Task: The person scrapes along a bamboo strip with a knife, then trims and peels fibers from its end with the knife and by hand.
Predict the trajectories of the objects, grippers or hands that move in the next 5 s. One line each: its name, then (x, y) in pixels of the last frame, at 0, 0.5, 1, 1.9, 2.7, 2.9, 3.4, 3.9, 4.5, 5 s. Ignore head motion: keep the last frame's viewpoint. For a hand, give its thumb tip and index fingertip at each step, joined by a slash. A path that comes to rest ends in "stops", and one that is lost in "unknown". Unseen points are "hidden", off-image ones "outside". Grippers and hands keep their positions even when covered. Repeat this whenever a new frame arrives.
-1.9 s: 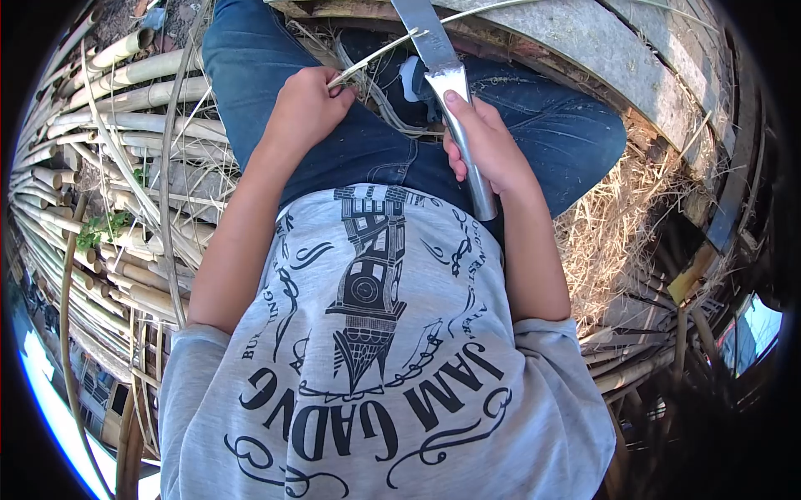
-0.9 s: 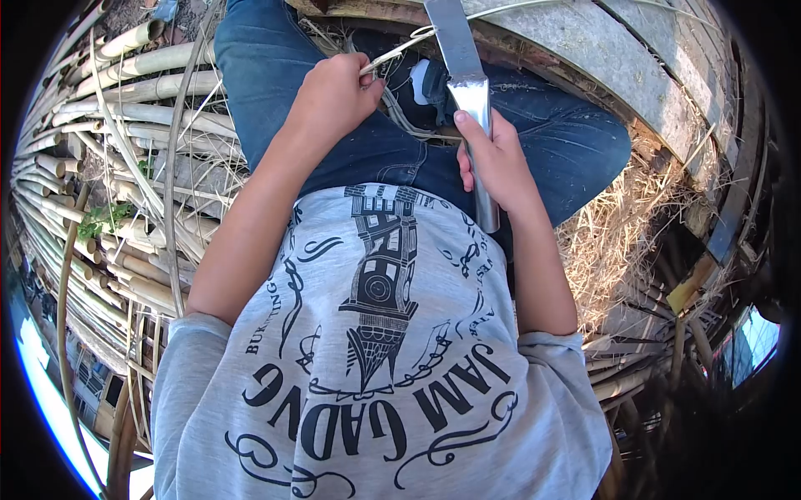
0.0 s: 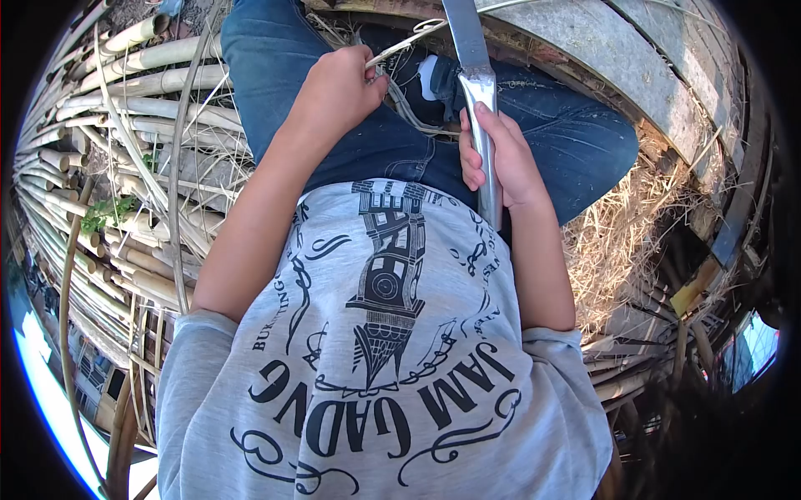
metal-handled knife: (478, 85) (466, 96) (466, 95) (487, 91) (478, 95) (492, 84) (469, 94) (460, 87) (449, 89) (457, 81)
long thin bamboo strip: (498, 6) (486, 10) (485, 15) (451, 33) (426, 38) (437, 26) (407, 38) (401, 42) (404, 39) outside
left hand: (380, 78)/(366, 67) (377, 81)/(364, 68) (379, 83)/(366, 70) (383, 83)/(381, 79) (389, 72)/(388, 61) (372, 69)/(370, 62) (375, 65)/(376, 57) (378, 62)/(377, 56) (378, 65)/(376, 56) (373, 57)/(369, 47)
right hand: (476, 102)/(463, 124) (460, 126)/(455, 146) (455, 125)/(455, 139) (467, 132)/(471, 136) (471, 136)/(464, 135) (471, 115)/(473, 117) (464, 150)/(454, 138) (454, 142)/(455, 135) (443, 148)/(440, 139) (439, 143)/(442, 130)

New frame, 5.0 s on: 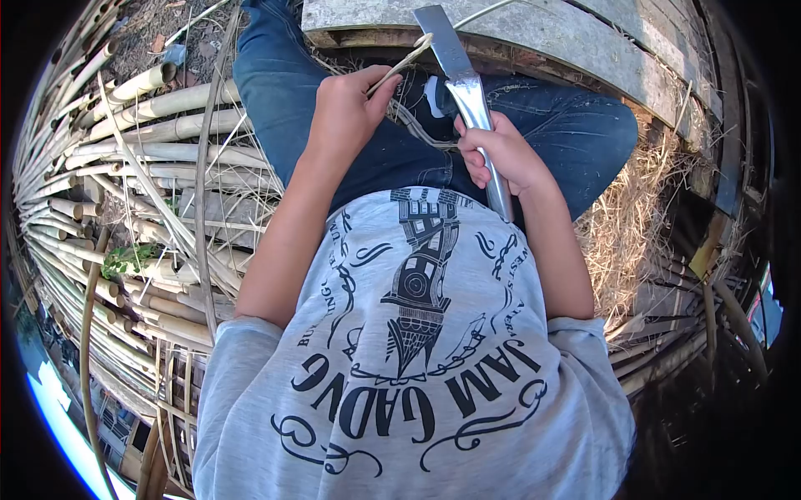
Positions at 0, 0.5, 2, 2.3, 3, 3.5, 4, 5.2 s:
metal-handled knife: (464, 90) (432, 91) (436, 51) (516, 34) (466, 69) (502, 59) (481, 83) (590, 52)
long thin bamboo strip: (473, 18) outside outside outside outside outside (558, 5) outside
left hand: (393, 79)/(387, 72) (355, 77)/(345, 73) (383, 20)/(345, 26) (404, 66)/(363, 71) (422, 70)/(387, 83) (420, 98)/(391, 107) (428, 99)/(402, 105) (410, 95)/(383, 102)
right hand: (459, 143)/(458, 133) (419, 154)/(433, 147) (462, 117)/(486, 62) (534, 99)/(557, 72) (521, 144)/(539, 121) (550, 113)/(566, 91) (558, 134)/(569, 101) (603, 120)/(619, 99)

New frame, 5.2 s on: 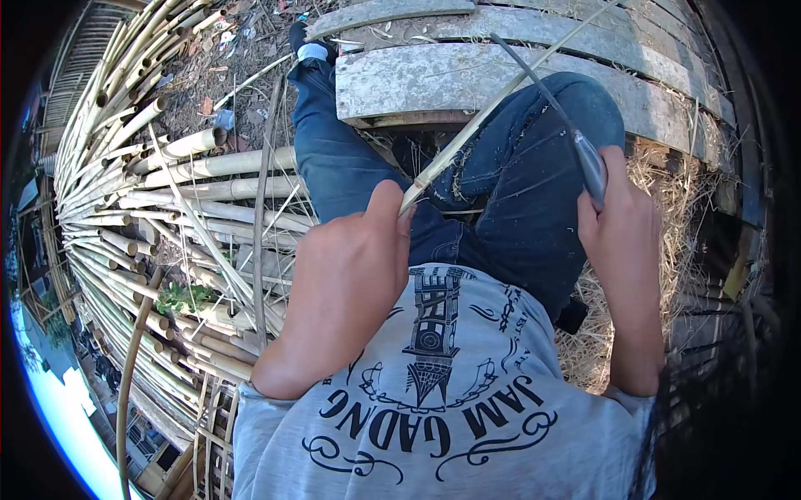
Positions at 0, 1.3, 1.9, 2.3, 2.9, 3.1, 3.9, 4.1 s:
metal-handled knife: (568, 125) (490, 173) (533, 150) (455, 169) (490, 192) (586, 124) (521, 151) (534, 142)
long thin bamboo strip: (507, 91) (522, 58) (535, 32) (525, 65) (528, 91) (510, 100) (519, 89) (525, 88)
left hand: (406, 211)/(387, 219) (414, 191)/(395, 207) (401, 173)/(384, 185) (414, 199)/(404, 183) (437, 219)/(420, 216) (410, 227)/(393, 230) (429, 219)/(411, 222) (444, 218)/(429, 218)
right hand: (586, 189)/(599, 166) (515, 182)/(494, 241) (515, 201)/(516, 204) (486, 220)/(501, 184) (534, 212)/(541, 192) (581, 170)/(601, 164) (541, 192)/(555, 184) (555, 173)/(566, 166)

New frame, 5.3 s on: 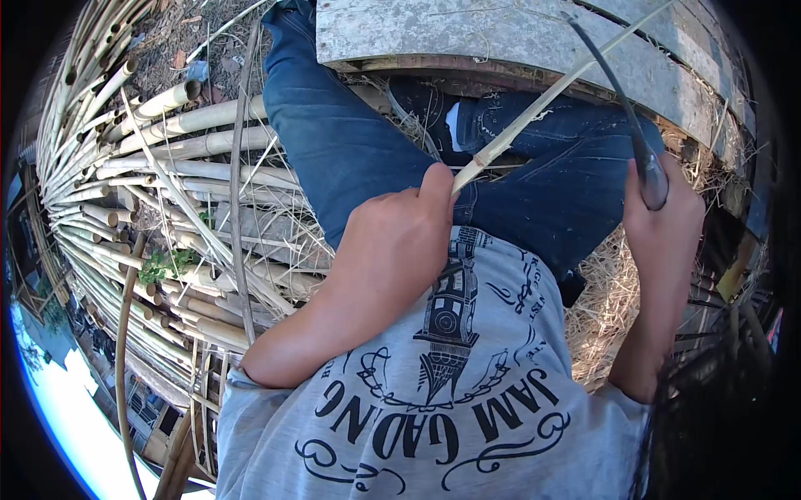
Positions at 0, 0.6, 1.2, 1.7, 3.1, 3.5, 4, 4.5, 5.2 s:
metal-handled knife: (633, 125) (533, 154) (494, 161) (499, 160) (519, 154) (502, 133) (671, 119) (505, 138) (540, 115)
long thin bamboo strip: (557, 89) (543, 85) (529, 92) (533, 93) (544, 102) (527, 100) (519, 97) (534, 97) (528, 87)
left hand: (447, 201)/(435, 202) (422, 190)/(418, 180) (460, 189)/(444, 176) (461, 165)/(446, 171) (470, 168)/(458, 171) (463, 162)/(448, 171) (439, 177)/(426, 190) (445, 179)/(431, 177) (445, 168)/(430, 176)
right hand: (634, 171)/(648, 178) (537, 200)/(564, 198) (497, 199)/(514, 189) (508, 192)/(521, 184) (544, 182)/(554, 173) (533, 173)/(543, 162) (649, 154)/(660, 174) (528, 175)/(539, 167) (560, 151)/(573, 148)

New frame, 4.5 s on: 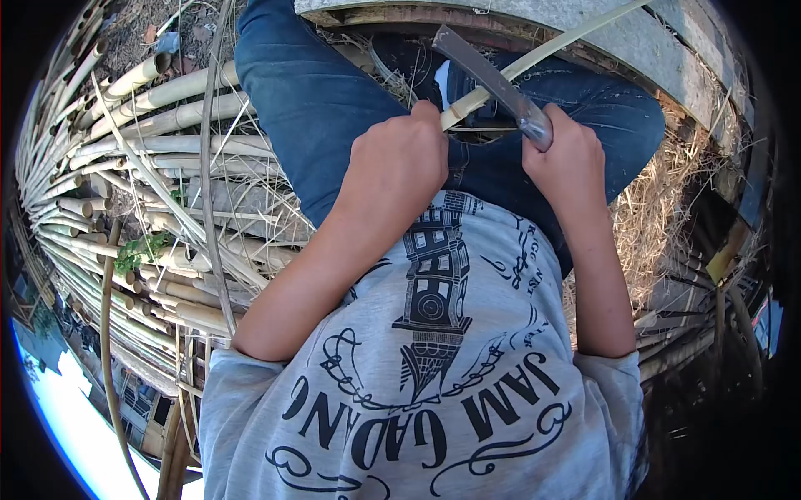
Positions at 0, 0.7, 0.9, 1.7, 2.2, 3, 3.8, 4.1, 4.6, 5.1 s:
metal-handled knife: (507, 95) (546, 74) (659, 69) (558, 64) (551, 71) (566, 52) (633, 46) (538, 72) (543, 64) (578, 57)
long thin bamboo strip: (546, 50) (541, 37) (548, 43) (519, 45) (539, 36) (516, 34) (552, 40) (532, 29) (554, 44) (546, 50)
left hand: (441, 135)/(425, 133) (443, 121)/(424, 132) (434, 141)/(416, 153) (441, 121)/(422, 136) (432, 124)/(414, 136) (432, 120)/(414, 137) (410, 147)/(397, 157) (399, 148)/(384, 159) (429, 144)/(414, 153) (426, 150)/(410, 163)
right hand: (532, 136)/(544, 128) (568, 113)/(580, 111) (654, 106)/(659, 116) (587, 97)/(598, 89) (572, 104)/(582, 99) (585, 106)/(601, 98) (637, 88)/(647, 92) (571, 102)/(582, 96) (581, 98)/(591, 98) (607, 85)/(614, 84)

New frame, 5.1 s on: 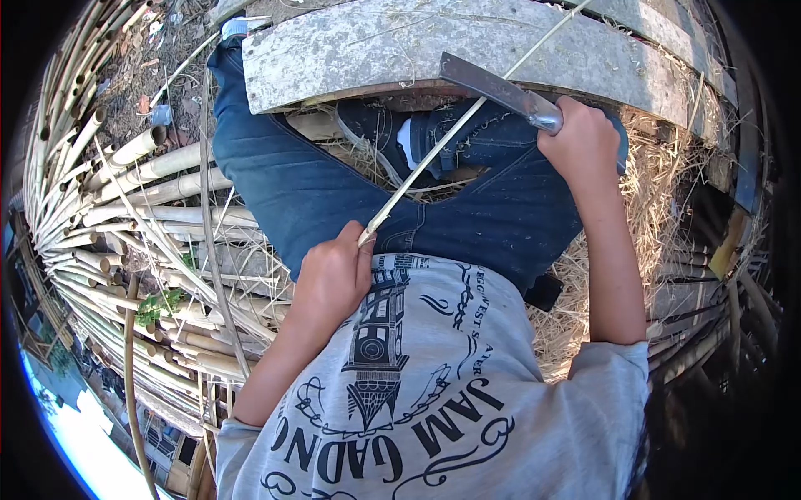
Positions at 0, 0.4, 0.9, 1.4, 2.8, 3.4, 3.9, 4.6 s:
metal-handled knife: (516, 100) (497, 96) (484, 135) (553, 79) (543, 84) (553, 76) (542, 88) (548, 91)
long thin bamboo strip: (473, 110) (464, 114) (480, 110) (488, 95) (494, 91) (492, 89) (494, 99) (501, 100)
left hand: (367, 236)/(356, 248) (370, 239)/(359, 250) (360, 243)/(350, 254) (356, 244)/(346, 247) (341, 252)/(336, 256) (349, 247)/(339, 249) (345, 248)/(337, 250) (342, 250)/(336, 251)
right hand: (550, 123)/(559, 119) (532, 138)/(545, 129) (520, 154)/(534, 142) (577, 109)/(592, 95) (574, 114)/(585, 107) (586, 103)/(596, 101) (577, 110)/(591, 112) (578, 111)/(593, 112)

